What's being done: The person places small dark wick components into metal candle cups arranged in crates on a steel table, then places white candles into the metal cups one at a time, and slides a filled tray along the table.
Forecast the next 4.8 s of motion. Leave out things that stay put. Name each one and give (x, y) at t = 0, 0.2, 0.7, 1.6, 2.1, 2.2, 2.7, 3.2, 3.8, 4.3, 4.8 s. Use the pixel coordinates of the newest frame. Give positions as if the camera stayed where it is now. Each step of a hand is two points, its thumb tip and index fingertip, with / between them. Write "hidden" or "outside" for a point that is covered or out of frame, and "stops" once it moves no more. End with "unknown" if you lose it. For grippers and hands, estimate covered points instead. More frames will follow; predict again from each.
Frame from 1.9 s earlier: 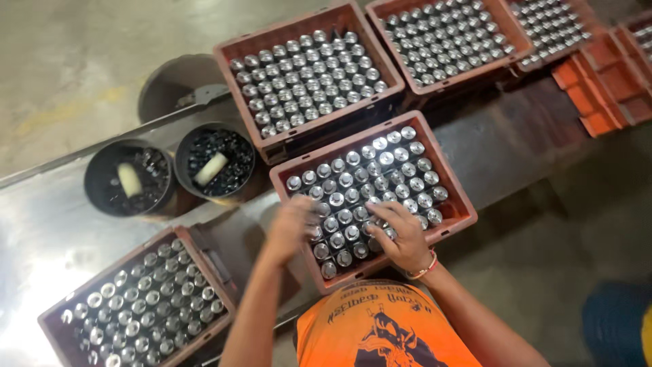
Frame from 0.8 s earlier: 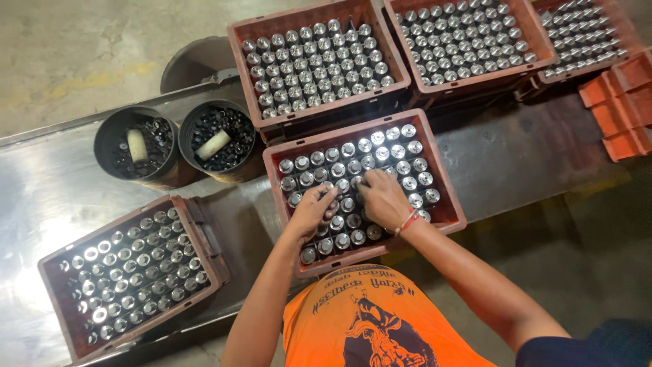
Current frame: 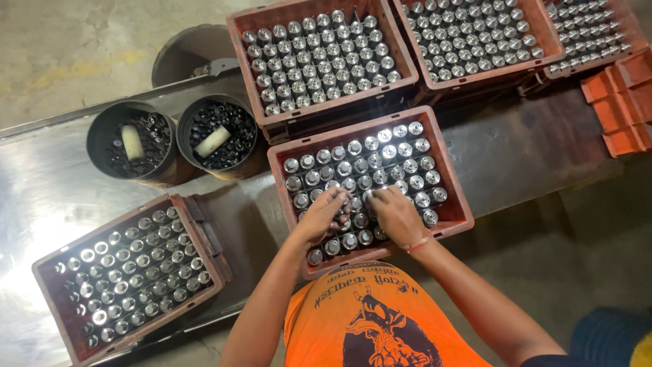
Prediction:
handful of small dark wick components: (340, 216) (340, 214) (345, 217) (350, 212) (345, 218) (346, 218) (341, 218) (358, 237) (357, 217) (354, 218) (352, 220)
left hand: (345, 195)/(349, 200) (344, 191)/(348, 200) (345, 191)/(353, 207) (350, 197)/(355, 203) (345, 191)/(350, 208) (345, 190)/(351, 209) (340, 186)/(346, 217) (369, 209)/(363, 238) (362, 205)/(368, 206) (376, 211)/(364, 169) (354, 213)/(359, 207)
right hand: (374, 205)/(372, 201) (374, 211)/(371, 202) (360, 200)/(362, 195) (366, 212)/(367, 197) (378, 227)/(378, 216) (380, 233)/(380, 225) (385, 237)/(388, 237) (370, 225)/(370, 213) (400, 233)/(401, 234) (383, 215)/(386, 209) (394, 206)/(397, 199)

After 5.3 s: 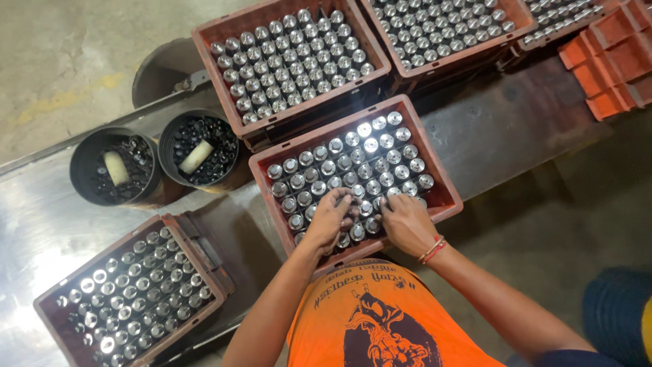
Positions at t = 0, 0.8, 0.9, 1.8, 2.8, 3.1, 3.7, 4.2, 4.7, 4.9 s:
handful of small dark wick components: (346, 213) (353, 219) (340, 214) hidden hidden hidden (336, 185) (328, 185) (344, 170) (349, 179)
left hand: (349, 197)/(353, 196) (349, 194)/(354, 200) (333, 192)/(342, 200) (324, 193)/(322, 191) (321, 196)/(324, 195) (354, 193)/(355, 192) (335, 166)/(342, 167) (327, 171)/(331, 167) (347, 156)/(345, 149) (355, 166)/(347, 151)
right hand: (380, 218)/(384, 206) (370, 201)/(370, 200) (379, 190)/(379, 189) (380, 183)/(380, 178) (376, 201)/(374, 194) (361, 200)/(363, 178) (361, 171)/(372, 164) (373, 175)/(365, 167) (368, 176)/(363, 162) (362, 175)/(358, 165)

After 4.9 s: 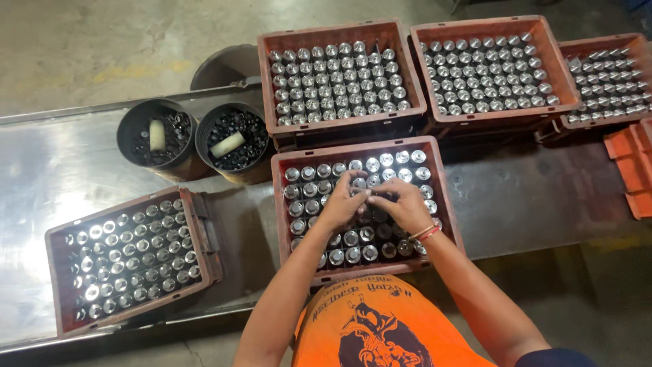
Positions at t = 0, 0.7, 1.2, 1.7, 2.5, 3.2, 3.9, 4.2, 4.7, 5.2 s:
left hand: (369, 192)/(365, 176) (349, 193)/(356, 193) (364, 189)/(370, 199) (361, 184)/(366, 208) (353, 183)/(357, 192) (348, 176)/(355, 187) (356, 181)/(360, 183) (363, 198)/(360, 197) (354, 198)/(364, 191) (354, 191)/(360, 192)
right hand: (373, 201)/(371, 191) (379, 185)/(373, 183) (375, 191)/(369, 180) (374, 175)/(375, 172) (380, 176)/(372, 164) (372, 175)/(377, 166) (382, 171)/(384, 164) (364, 198)/(368, 190) (404, 147)/(409, 145) (401, 158)/(404, 160)

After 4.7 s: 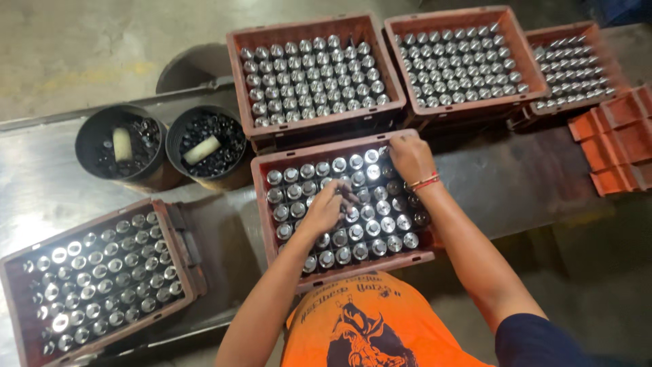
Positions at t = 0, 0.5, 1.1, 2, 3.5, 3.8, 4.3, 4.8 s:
left hand: (339, 197)/(349, 189) (338, 190)/(345, 191) (347, 192)/(351, 177) (335, 195)/(332, 178) (346, 191)/(357, 194) (347, 191)/(356, 196) (347, 190)/(348, 191) (355, 202)/(355, 205)
right hand: (386, 142)/(391, 140) (384, 153)/(387, 155) (382, 171)/(381, 156) (375, 183)/(372, 175) (354, 197)/(355, 186) (365, 191)/(365, 179) (391, 184)/(387, 175) (360, 208)/(361, 188)

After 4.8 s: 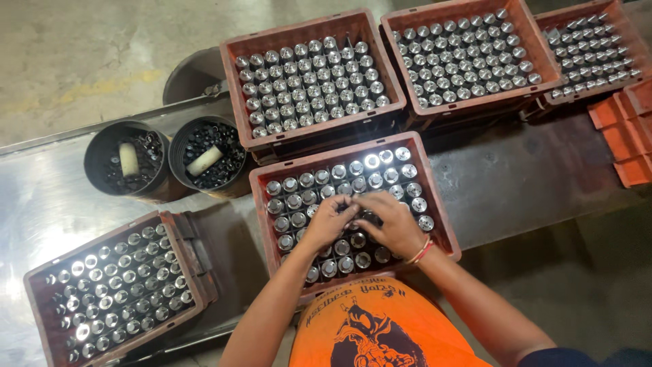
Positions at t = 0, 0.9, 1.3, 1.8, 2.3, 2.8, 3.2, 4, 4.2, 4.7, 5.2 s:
handful of small dark wick components: (346, 210) (337, 201) (344, 204) (338, 201) (328, 205) (348, 213) (339, 208) hidden hidden hidden hidden
left hand: (358, 207)/(358, 210) (336, 192)/(339, 187) (351, 207)/(347, 198) (341, 209)/(344, 197) (329, 204)/(323, 192) (357, 224)/(363, 197) (337, 222)/(350, 194) (334, 217)/(350, 173) (333, 206)/(343, 169) (322, 190)/(328, 170) (151, 150)/(139, 146)
right hand: (361, 216)/(361, 196) (403, 168)/(403, 158) (360, 207)/(357, 201) (389, 197)/(392, 191) (385, 219)/(380, 205) (355, 225)/(350, 219) (406, 196)/(399, 188) (354, 225)/(341, 210) (393, 183)/(389, 178) (420, 184)/(414, 172) (419, 187)/(418, 175)

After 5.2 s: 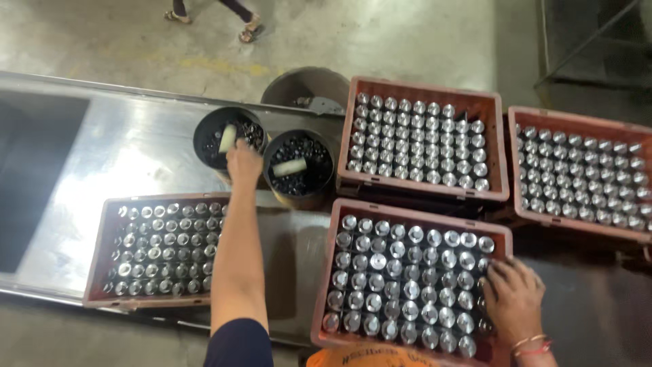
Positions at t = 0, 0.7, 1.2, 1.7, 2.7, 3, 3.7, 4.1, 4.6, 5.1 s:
handful of small dark wick components: hidden hidden hidden (265, 147) hidden hidden (418, 303) (410, 289) stops
left hand: (255, 142)/(246, 134) (259, 147)/(255, 141) (233, 124)/(228, 122) (258, 116)/(263, 119) (407, 362)/(400, 358) outside/(405, 359) (422, 309)/(426, 309) (426, 293)/(426, 297) (422, 289)/(419, 287) (424, 298)/(417, 294)

